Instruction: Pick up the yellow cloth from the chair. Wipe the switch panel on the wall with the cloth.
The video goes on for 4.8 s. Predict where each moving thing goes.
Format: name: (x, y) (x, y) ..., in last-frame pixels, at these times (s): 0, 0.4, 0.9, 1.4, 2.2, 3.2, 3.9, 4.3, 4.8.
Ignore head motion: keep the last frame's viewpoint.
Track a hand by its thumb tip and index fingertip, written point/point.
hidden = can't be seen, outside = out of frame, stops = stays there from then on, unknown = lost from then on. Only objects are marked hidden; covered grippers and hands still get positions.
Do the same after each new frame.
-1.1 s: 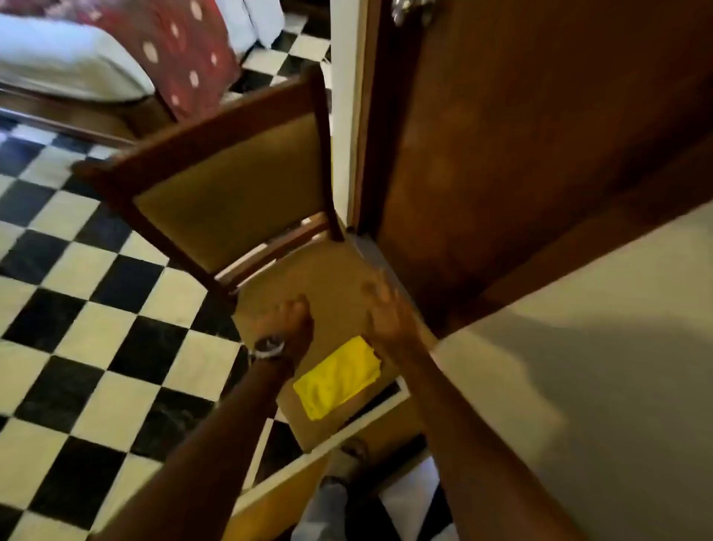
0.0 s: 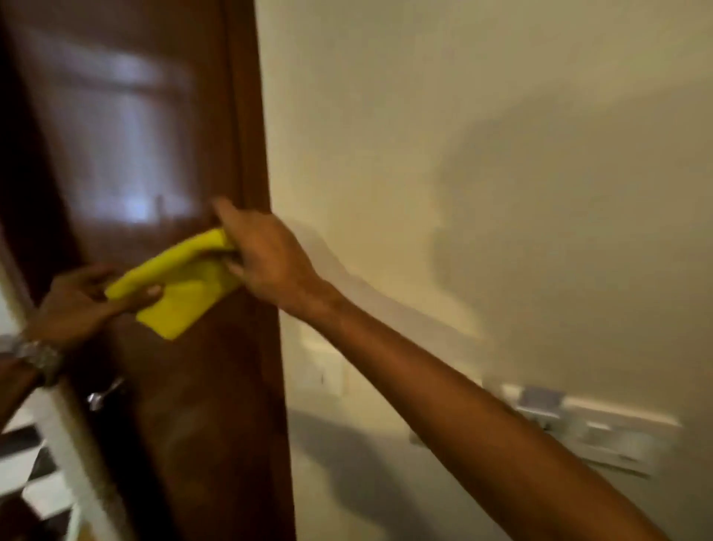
yellow cloth: (180, 284) (537, 377) (533, 446) (509, 455) (521, 454) (509, 446) (520, 447) (535, 437) (532, 469)
left hand: (156, 305)/(153, 291) (495, 378)/(452, 349) (553, 237)/(555, 175) (551, 235)/(550, 176) (543, 254)/(536, 195) (528, 290)/(531, 235) (526, 288)/(524, 234) stops
right hand: (222, 254)/(216, 201) (542, 318)/(568, 309) (527, 439)/(542, 413) (500, 455)/(515, 433) (506, 450)/(532, 424) (488, 443)/(519, 416) (494, 446)/(531, 415) (502, 433)/(548, 401) (517, 465)/(548, 448)

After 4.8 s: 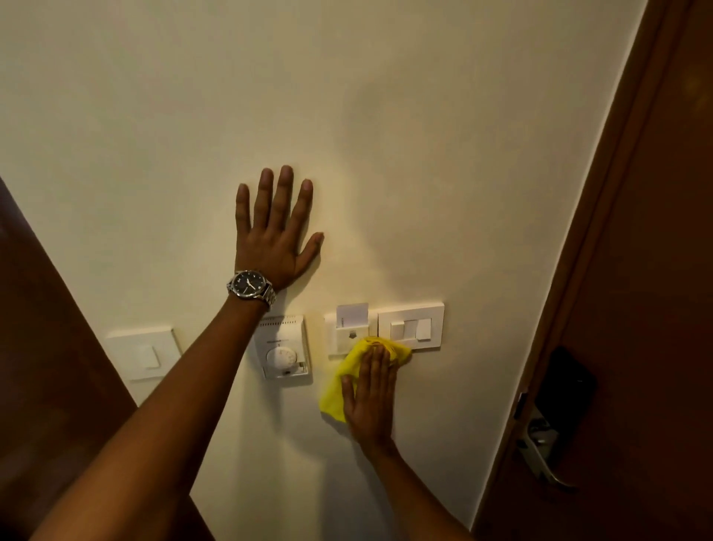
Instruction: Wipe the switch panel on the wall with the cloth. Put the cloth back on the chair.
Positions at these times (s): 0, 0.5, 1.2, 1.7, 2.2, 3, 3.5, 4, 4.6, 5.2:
yellow cloth: (350, 370) (339, 369) (346, 366) (344, 349) (350, 347) (347, 356) (361, 371) (355, 371) (336, 413) outside
left hand: (314, 225)/(295, 176) (316, 226)/(298, 178) (316, 226)/(298, 176) (317, 227)/(299, 178) (316, 226)/(299, 178) (315, 226)/(297, 177) (315, 228)/(297, 179) (318, 230)/(300, 180) (308, 479)/(273, 449) outside
right hand: (347, 372)/(372, 351) (341, 369)/(367, 347) (355, 358)/(387, 344) (327, 364)/(339, 335) (338, 358)/(355, 329) (348, 355)/(373, 332) (353, 381)/(361, 351) (361, 390)/(349, 360) (347, 403)/(344, 388) outside

